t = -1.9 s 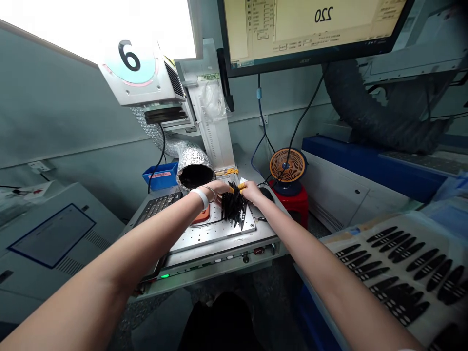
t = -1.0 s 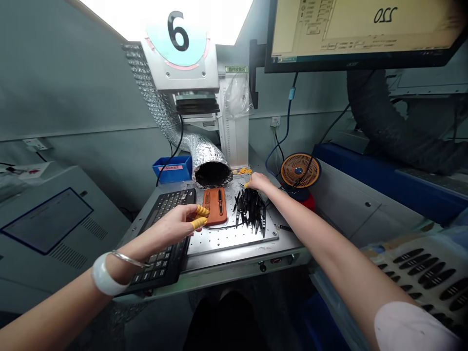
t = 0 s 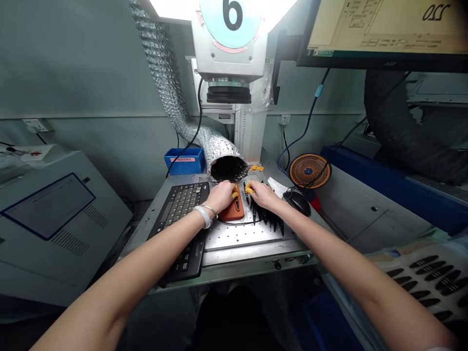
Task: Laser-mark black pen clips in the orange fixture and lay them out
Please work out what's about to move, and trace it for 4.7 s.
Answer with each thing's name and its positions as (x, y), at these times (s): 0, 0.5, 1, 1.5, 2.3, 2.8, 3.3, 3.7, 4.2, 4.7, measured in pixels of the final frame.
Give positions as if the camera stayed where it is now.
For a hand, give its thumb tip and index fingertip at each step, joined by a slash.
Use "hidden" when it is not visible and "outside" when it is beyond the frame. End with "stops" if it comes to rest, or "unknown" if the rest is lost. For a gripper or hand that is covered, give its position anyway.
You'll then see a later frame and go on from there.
black pen clip: (237, 202) (219, 202) hidden hidden (277, 266) (277, 283) (274, 294) (276, 299) (283, 297) (293, 297)
black pen clip: (246, 195) (237, 202) (237, 200) (238, 195) stops
left hand: (236, 193)/(234, 195) (217, 191)/(215, 194) (195, 192)/(195, 194) (192, 192)/(195, 191) (257, 291)/(262, 286) (253, 325)/(260, 320) (226, 326)/(237, 322) (223, 329)/(234, 322) (228, 333)/(238, 330) (238, 344)/(237, 349)
right hand: (252, 190)/(249, 191) (238, 193)/(238, 193) (239, 196)/(238, 196) (251, 201)/(247, 199) (286, 257)/(281, 249) (290, 264)/(285, 266) (297, 267)/(291, 269) (299, 268)/(293, 271) (303, 269)/(295, 271) (308, 270)/(299, 269)

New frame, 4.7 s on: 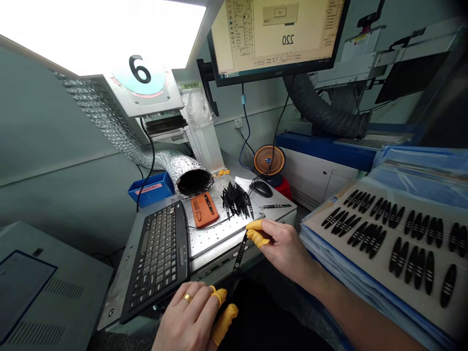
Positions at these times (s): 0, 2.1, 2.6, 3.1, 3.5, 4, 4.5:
black pen clip: (240, 253) (316, 234) outside (464, 284) (464, 284) hidden hidden
right hand: (253, 234)/(249, 236) (321, 230)/(313, 230) outside (459, 250)/(447, 249) (275, 207)/(271, 208) (232, 190)/(231, 190) (230, 191)/(229, 192)

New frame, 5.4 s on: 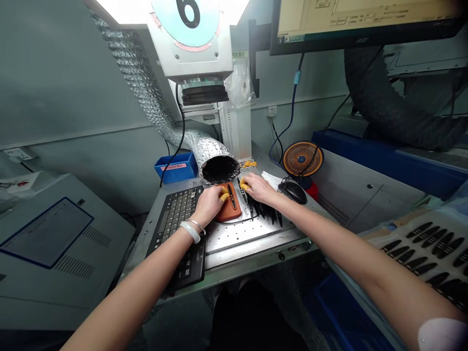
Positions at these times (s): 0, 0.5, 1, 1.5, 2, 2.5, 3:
black pen clip: (232, 197) (228, 198) (212, 211) (208, 221) (220, 229) (237, 240) (261, 256)
black pen clip: (243, 192) (237, 195) (233, 199) stops
left hand: (226, 195)/(224, 198) (224, 189)/(223, 192) (211, 201)/(208, 206) (204, 208)/(201, 211) (177, 198)/(181, 197) (190, 199)/(193, 199) (252, 280)/(253, 289)
right hand: (244, 185)/(244, 187) (240, 188)/(239, 189) (235, 192)/(234, 193) (233, 198)/(232, 194) (235, 193)/(233, 189) (262, 208)/(259, 209) (279, 250)/(271, 242)

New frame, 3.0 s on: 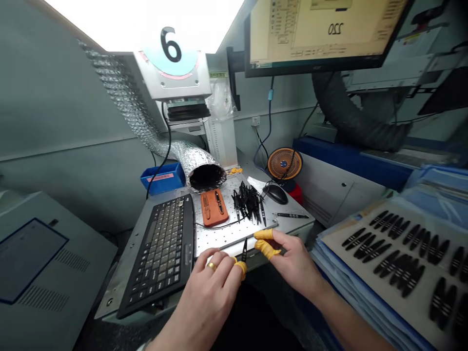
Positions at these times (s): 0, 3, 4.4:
black pen clip: (244, 252) (246, 274) outside
right hand: (260, 246)/(253, 240) (247, 248)/(241, 245) outside

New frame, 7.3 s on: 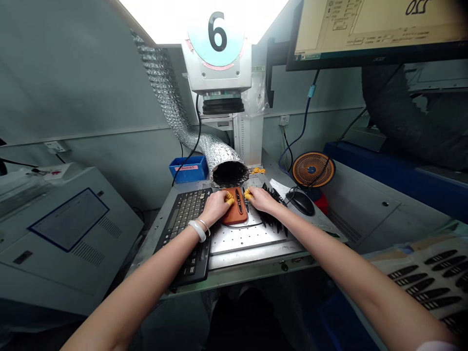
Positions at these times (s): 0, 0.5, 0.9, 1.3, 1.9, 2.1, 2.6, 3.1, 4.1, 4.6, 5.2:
black pen clip: (238, 202) (239, 202) (238, 202) (220, 205) hidden hidden hidden (257, 245) outside outside outside
left hand: (231, 201)/(230, 202) (235, 198)/(234, 198) (234, 194)/(233, 195) (220, 196)/(219, 199) (200, 200)/(200, 202) (194, 198)/(195, 199) (199, 200)/(202, 199) (241, 265)/(247, 275) unknown
right hand: (248, 196)/(248, 197) (249, 196)/(248, 197) (245, 196)/(245, 197) (241, 197)/(242, 197) (239, 201)/(240, 199) (239, 203)/(240, 200) (250, 198)/(248, 198) (267, 238)/(263, 231) unknown

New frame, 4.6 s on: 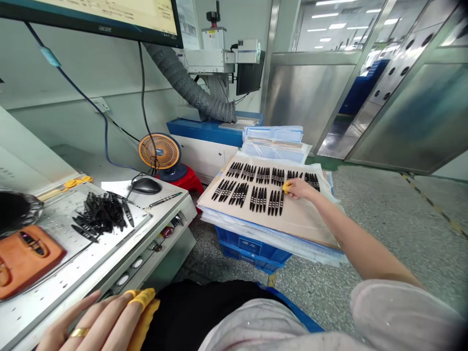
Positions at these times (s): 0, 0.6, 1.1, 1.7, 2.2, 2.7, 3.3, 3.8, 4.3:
black pen clip: hidden hidden hidden (116, 204) (89, 203) (67, 216) (48, 246) (54, 247) (52, 252)
right hand: (287, 191)/(284, 190) (267, 190)/(264, 190) (123, 212)/(122, 213) (121, 207)/(119, 203) (98, 207)/(95, 205) (72, 222)/(69, 218) (49, 241)/(44, 245) (57, 238)/(54, 242) (52, 243)/(53, 245)

